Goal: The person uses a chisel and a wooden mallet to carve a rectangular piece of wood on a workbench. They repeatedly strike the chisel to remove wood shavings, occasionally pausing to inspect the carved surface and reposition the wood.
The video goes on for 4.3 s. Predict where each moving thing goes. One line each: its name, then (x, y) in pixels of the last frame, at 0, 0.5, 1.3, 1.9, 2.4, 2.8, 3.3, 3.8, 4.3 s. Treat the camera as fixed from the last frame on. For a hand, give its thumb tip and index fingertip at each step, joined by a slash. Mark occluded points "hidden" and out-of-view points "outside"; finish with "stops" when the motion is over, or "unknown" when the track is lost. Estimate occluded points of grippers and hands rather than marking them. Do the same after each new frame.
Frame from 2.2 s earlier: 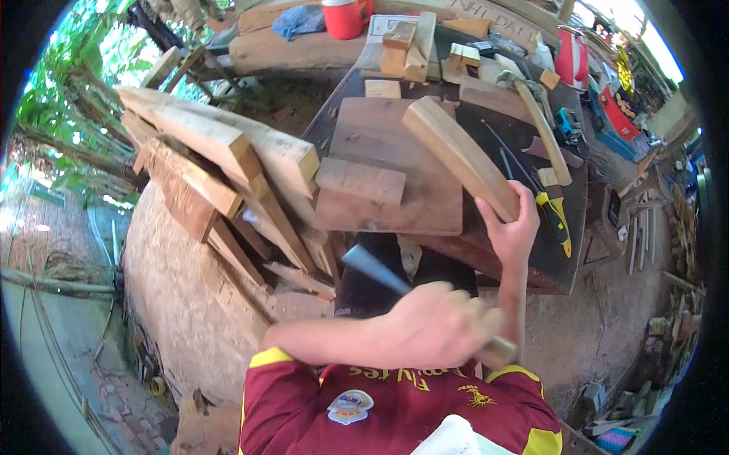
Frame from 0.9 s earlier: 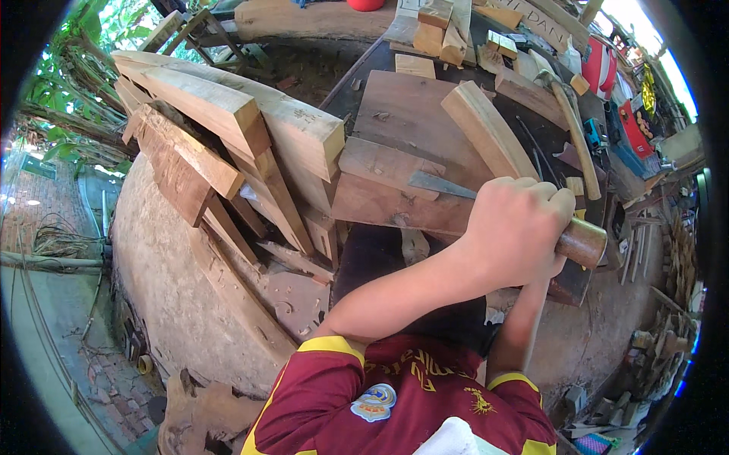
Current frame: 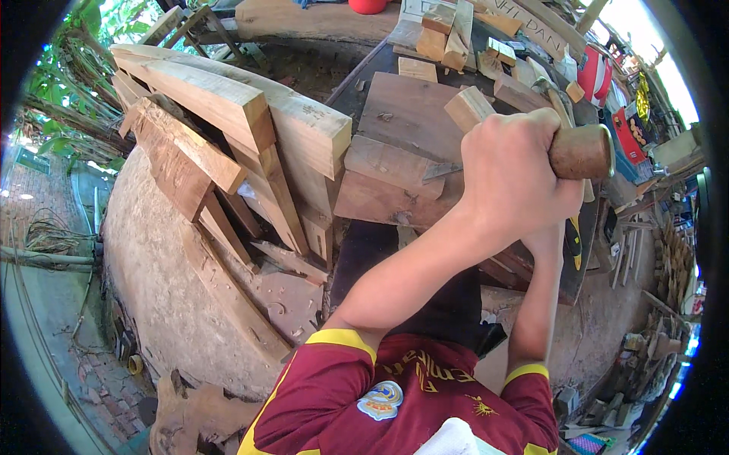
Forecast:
wood-handled chisel: (484, 163) (487, 160) (480, 156) (484, 174) (414, 76) (387, 100) (413, 101) (440, 106) (468, 122)
long wooden mallet: (492, 134) (654, 144) (637, 151) (613, 200) (500, 277) (478, 274) (470, 278) (464, 295) (540, 278)
left hand: (566, 159)/(545, 151) (567, 153)/(549, 142) (565, 150)/(548, 138) (555, 200)/(548, 185) (478, 61)/(456, 61) (402, 31)/(380, 46) (432, 53)/(415, 66) (463, 58)/(447, 64) (491, 90)/(473, 89)
right hand: (513, 191)/(533, 164) (642, 175)/(646, 160) (603, 229)/(650, 205) (578, 263)/(618, 239) (464, 325)/(501, 293) (454, 330)/(467, 289) (455, 340)/(463, 291) (438, 350)/(435, 303) (506, 316)/(519, 280)

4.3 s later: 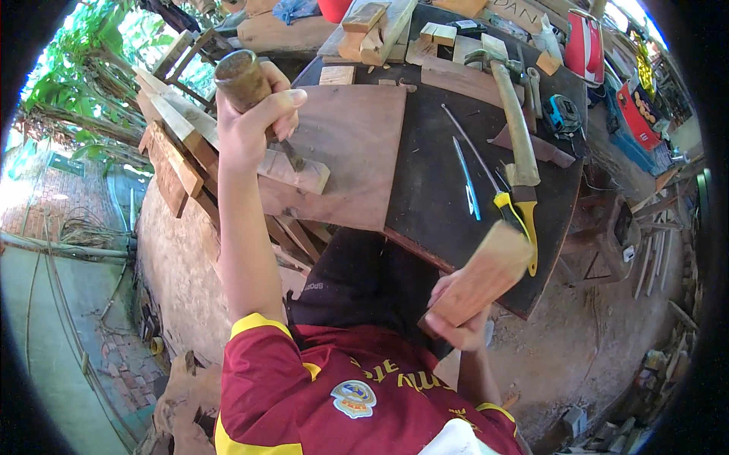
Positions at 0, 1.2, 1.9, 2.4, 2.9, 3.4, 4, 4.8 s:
wood-handled chisel: (271, 129) (336, 157) (332, 145) (353, 150) (339, 144) (356, 152) (344, 152) (335, 153)
long wooden mallet: (478, 282) (661, 295) (643, 148) (628, 175) (642, 211) (637, 274) (565, 180) (557, 196)
left hand: (293, 92)/(275, 99) (380, 157)/(379, 142) (363, 133)/(360, 115) (402, 152)/(397, 134) (388, 132)/(387, 115) (409, 160)/(413, 144) (400, 155)/(407, 135) (397, 156)/(397, 138)
right hand: (431, 320)/(446, 282) (631, 273)/(681, 237) (588, 200)/(628, 163) (556, 228)/(590, 199) (577, 206)/(619, 193) (612, 255)/(640, 256) (495, 237)/(560, 212) (501, 249)/(554, 227)

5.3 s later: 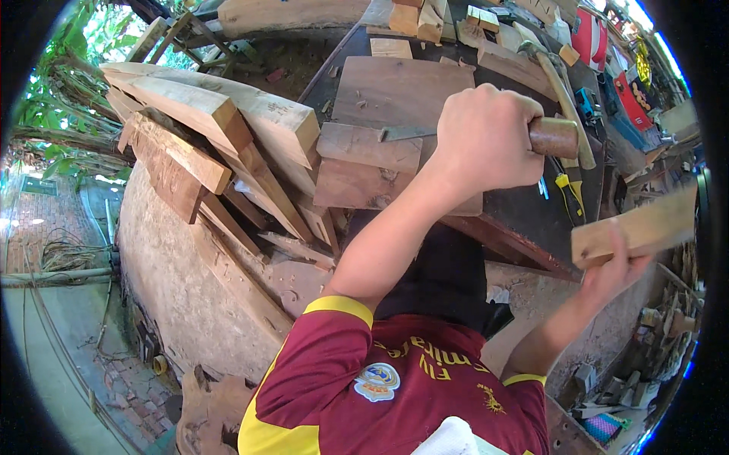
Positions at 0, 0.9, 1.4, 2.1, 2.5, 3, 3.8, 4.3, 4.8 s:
wood-handled chisel: (450, 132) (436, 151) (363, 125) (390, 309) (415, 286) (412, 285) (415, 292) (417, 295) (375, 289)
long wooden mallet: (636, 231) (598, 206) (566, 218) (521, 170) (529, 185) stops
left hand: (524, 148)/(528, 127) (506, 174)/(511, 157) (399, 116)/(381, 104) (416, 326)/(420, 315) (429, 325)/(438, 312) (431, 336)/(442, 322) (441, 324)/(452, 310) (438, 322)/(443, 310) (418, 320)/(422, 304)
right hand: (614, 221)/(643, 222) (558, 233)/(597, 215) (526, 252)/(559, 229) (515, 200)/(543, 171) (297, 348)/(305, 336) (272, 346)/(288, 335) (344, 232)/(357, 224) (399, 185)/(409, 137) (413, 188)/(437, 139)

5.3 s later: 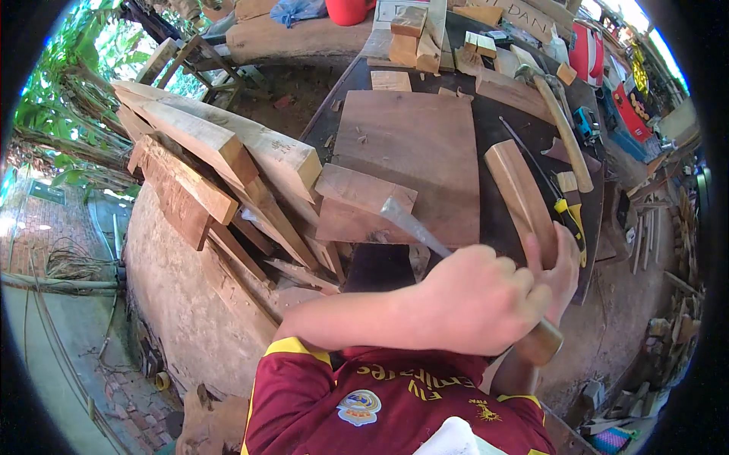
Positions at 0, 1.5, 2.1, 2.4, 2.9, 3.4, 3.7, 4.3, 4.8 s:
wood-handled chisel: (450, 256) (448, 209) (438, 193) (438, 189) (454, 185) (461, 194) (451, 185) (450, 191) (446, 184)
long wooden mallet: (526, 205) (522, 168) (660, 229) hidden hidden (665, 211) (676, 268) (690, 276) (662, 152)
left hand: (509, 320)/(516, 300) (533, 249)/(527, 207) (533, 206)/(513, 189) (536, 193)/(517, 175) (539, 194)/(528, 179) (531, 220)/(523, 200) (528, 207)/(520, 192) (540, 210)/(528, 187) (530, 190)/(517, 173)
right hand: (534, 240)/(561, 222) (540, 241)/(559, 224) (617, 264)/(648, 244) unknown

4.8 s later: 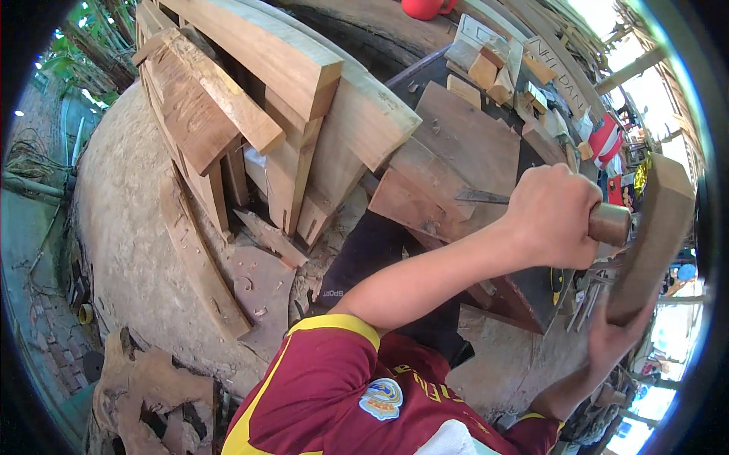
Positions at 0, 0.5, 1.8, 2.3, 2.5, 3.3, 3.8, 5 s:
wood-handled chisel: (516, 204) (516, 207) (517, 209) (518, 201) (520, 205) (522, 196) (512, 199) (377, 186)
long wooden mallet: (649, 241) (636, 315) (624, 334) (631, 331) (634, 325) (647, 295) (599, 250) (551, 288)
left hand: (578, 232)/(573, 218) (570, 241)/(569, 228) (568, 247)/(566, 234) (577, 233)/(574, 219) (576, 239)/(573, 226) (582, 220)/(577, 208) (569, 231)/(566, 220) (410, 190)/(419, 170)
right hand: (615, 291)/(661, 285) (603, 318)/(636, 318) (608, 318)/(627, 326) (614, 316)/(640, 323) (616, 312)/(645, 317) (633, 277)/(666, 281) (564, 279)/(602, 266) (515, 303)/(542, 292)

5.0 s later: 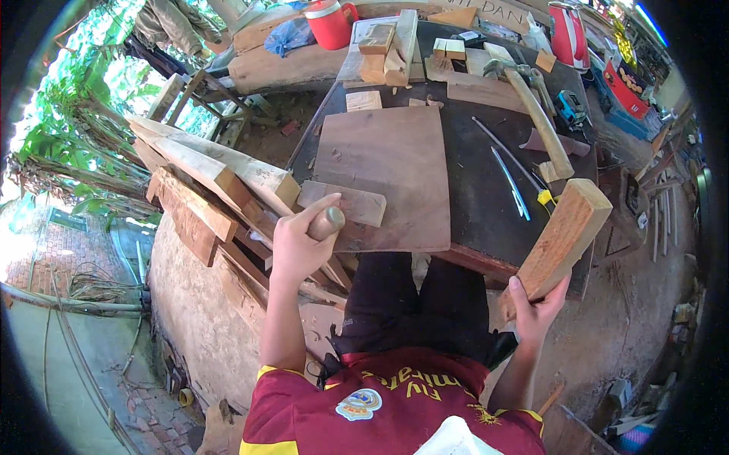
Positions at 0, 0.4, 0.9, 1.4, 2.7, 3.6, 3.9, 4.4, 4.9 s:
wood-handled chisel: (302, 232) (297, 241) (328, 287) (314, 252) (337, 242) (452, 175) (425, 165) (408, 156) (287, 125)
long wooden mallet: (560, 245) (563, 249) (566, 252) (566, 252) (567, 267) (568, 262) (569, 261) stops
rectangular reddish wood workpiece: (343, 202) (342, 204) (342, 204) (339, 201) (341, 193) (348, 188) stops
left hand: (336, 221)/(334, 202) (329, 224)/(324, 222) (369, 299)/(389, 282) (362, 234)/(367, 194) (383, 213)/(376, 175) (532, 192)/(522, 166) (500, 155)/(485, 138) (478, 129)/(463, 109) (324, 98)/(316, 107)
right hand: (517, 280)/(554, 253) (522, 282)/(559, 254) (522, 286)/(564, 251) (524, 285)/(563, 252) (519, 293)/(563, 255) (529, 289)/(568, 247) (529, 290)/(568, 246) (533, 287)/(565, 244) (528, 289)/(562, 249)

